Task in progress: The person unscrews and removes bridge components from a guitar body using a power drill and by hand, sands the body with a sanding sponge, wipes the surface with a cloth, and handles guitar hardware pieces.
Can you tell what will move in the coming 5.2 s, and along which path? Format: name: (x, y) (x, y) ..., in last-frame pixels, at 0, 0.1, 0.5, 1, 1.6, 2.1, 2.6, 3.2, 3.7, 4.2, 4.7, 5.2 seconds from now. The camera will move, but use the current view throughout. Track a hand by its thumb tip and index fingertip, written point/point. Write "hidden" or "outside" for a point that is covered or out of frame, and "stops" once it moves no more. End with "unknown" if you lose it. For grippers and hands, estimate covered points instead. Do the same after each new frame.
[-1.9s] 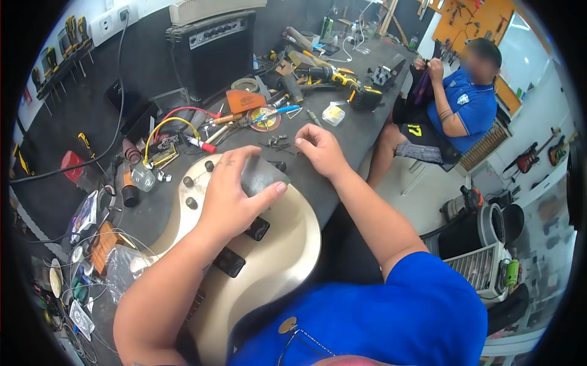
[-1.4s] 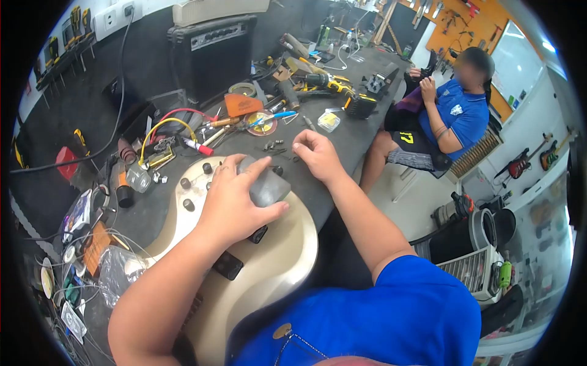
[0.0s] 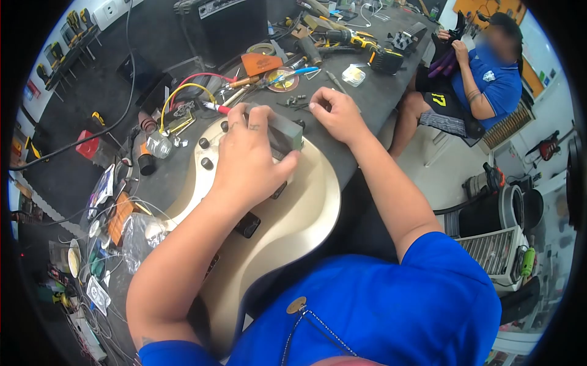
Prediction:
grey sanding sponge: (280, 129) (276, 125) (281, 127) (269, 125) (263, 122) (266, 127) (280, 136) (267, 133) (274, 123) (263, 136) (277, 146) (258, 136)
left hand: (287, 152)/(267, 109) (284, 150)/(266, 110) (285, 148)/(268, 111) (275, 143)/(258, 107) (274, 148)/(262, 108) (272, 148)/(259, 110) (278, 157)/(268, 117) (271, 155)/(261, 116) (268, 136)/(257, 96) (233, 117)/(228, 93) (211, 117)/(210, 103) (213, 115)/(210, 102)
right hand: (311, 105)/(314, 104) (310, 108)/(314, 107) (310, 110)/(313, 108) (309, 112)/(312, 109) (309, 114)/(312, 112) (308, 114)/(311, 110) (309, 114)/(312, 111) (309, 112)/(312, 109) (283, 142)/(275, 94) (272, 151)/(259, 119) (282, 158)/(266, 122) (266, 147)/(248, 113)

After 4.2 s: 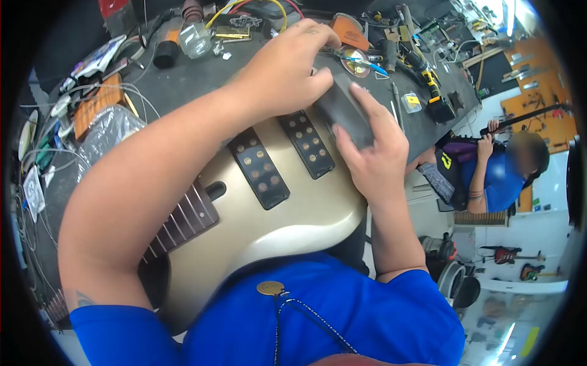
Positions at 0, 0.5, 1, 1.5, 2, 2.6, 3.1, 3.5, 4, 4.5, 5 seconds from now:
grey sanding sponge: (346, 110) (353, 129) (339, 105) (352, 132) (340, 104) (342, 108) (350, 102) (346, 119) (342, 104) (352, 106) (352, 125)
left hand: (324, 68)/(336, 41) (304, 50)/(308, 35) (306, 50)/(307, 34) (307, 48)/(307, 31) (302, 54)/(307, 36) (311, 53)/(312, 35) (309, 57)/(312, 37) (304, 56)/(308, 38) (307, 55)/(311, 37) (304, 55)/(309, 35) (301, 54)/(308, 35)
right hand: (341, 129)/(358, 92) (345, 142)/(362, 100) (335, 120)/(349, 77) (346, 140)/(359, 96) (341, 124)/(354, 80) (337, 127)/(354, 84) (346, 121)/(362, 81) (340, 137)/(358, 96) (341, 127)/(355, 85) (347, 122)/(363, 83) (349, 141)/(365, 102)

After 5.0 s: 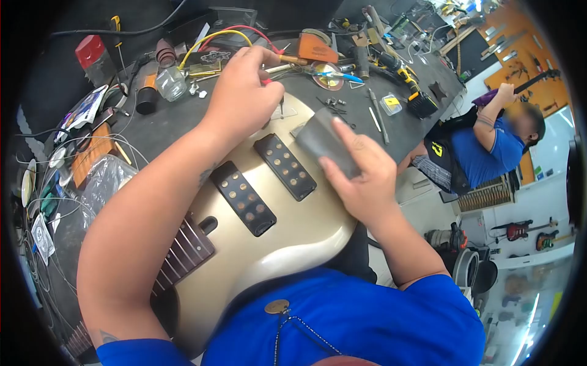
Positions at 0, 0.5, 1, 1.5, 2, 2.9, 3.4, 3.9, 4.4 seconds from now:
grey sanding sponge: (326, 143) (318, 135) (323, 121) (333, 130) (326, 134) (314, 142) (314, 125) (327, 131) (320, 142)
right hand: (326, 159)/(333, 119) (320, 154)/(327, 111) (318, 144)/(330, 100) (328, 149)/(340, 105) (323, 159)/(338, 114) (317, 158)/(321, 116) (317, 148)/(323, 105) (324, 151)/(332, 110) (319, 156)/(326, 115)

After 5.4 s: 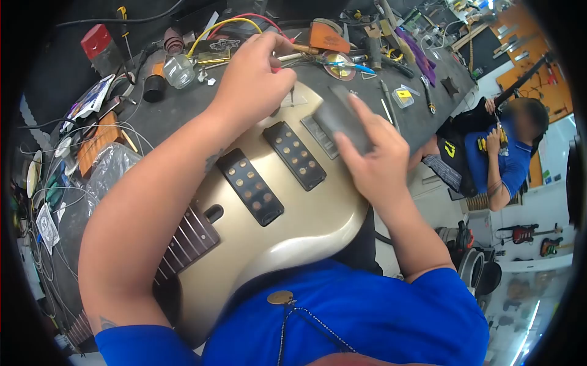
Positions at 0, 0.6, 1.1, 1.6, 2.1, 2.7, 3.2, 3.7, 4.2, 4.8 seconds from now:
grey sanding sponge: (341, 118) (337, 114) (339, 129) (326, 126) (403, 99) (396, 76) (396, 76) (389, 73) stops
left hand: (281, 72)/(283, 51) (283, 72)/(287, 50) (280, 71)/(283, 50) (282, 73)/(285, 50) (281, 74)/(285, 52) (289, 88)/(293, 74) (293, 97)/(299, 82) (316, 112)/(316, 80) (305, 116)/(316, 106) (330, 141)/(356, 127)
right hand: (339, 138)/(350, 95) (336, 135)/(344, 94) (335, 145)/(344, 101) (330, 146)/(334, 104) (398, 116)/(422, 82) (391, 77)/(412, 63) (397, 76)/(408, 65) (389, 75)/(403, 62) (387, 79)/(400, 66) (386, 81)/(400, 67)

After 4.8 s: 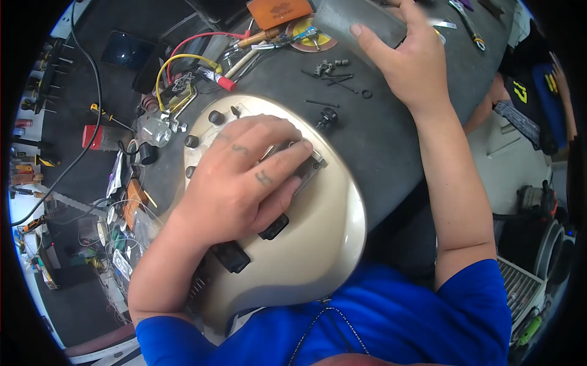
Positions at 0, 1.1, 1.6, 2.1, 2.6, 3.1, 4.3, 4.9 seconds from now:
grey sanding sponge: (360, 23) (345, 14) (357, 20) (366, 22) (366, 33) (280, 128) (272, 107) (268, 103)
left hand: (282, 174)/(308, 144) (286, 192)/(305, 161) (295, 205)/(313, 175) (280, 182)/(295, 146) (282, 180)/(293, 148) (227, 126)/(231, 103) stops
right hand: (359, 33)/outside (359, 39)/(360, 6) (360, 32)/(370, 0) (364, 29)/(359, 5) (375, 58)/(368, 12) (280, 162)/(232, 101) (280, 143)/(238, 86) (270, 133)/(236, 78)

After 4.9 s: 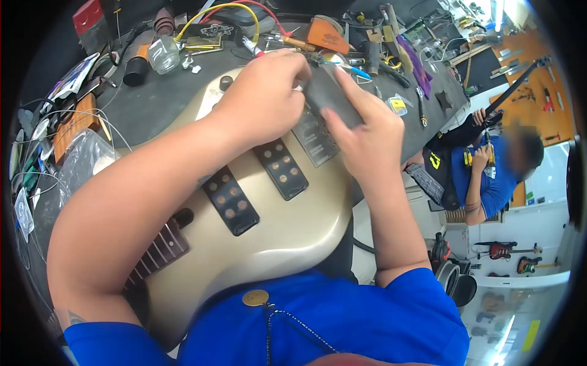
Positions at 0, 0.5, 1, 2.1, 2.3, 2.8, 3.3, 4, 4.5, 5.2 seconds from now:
grey sanding sponge: (330, 96) (349, 128) (408, 78) (392, 92) stops
purple cloth: (415, 66) (415, 66) (415, 66) (444, 65) (514, 82) (386, 195) (345, 126) (350, 128) (341, 118) (335, 124)
left hand: (288, 88)/(301, 77) (281, 88)/(298, 72) (313, 132)/(323, 106) (324, 178)/(345, 128) (326, 142)/(340, 108) (301, 86)/(308, 66) (308, 92)/(307, 69) (311, 81)/(302, 62) (314, 80)/(305, 63) (311, 71)/(302, 58)
right hand: (330, 115)/(340, 70) (344, 141)/(356, 98) (406, 78)/(429, 69) (468, 65)/(466, 64) (515, 76)/(519, 74) (317, 176)/(324, 150) (315, 197)/(330, 149) (310, 195)/(321, 138) (297, 181)/(308, 118) (298, 188)/(300, 133)

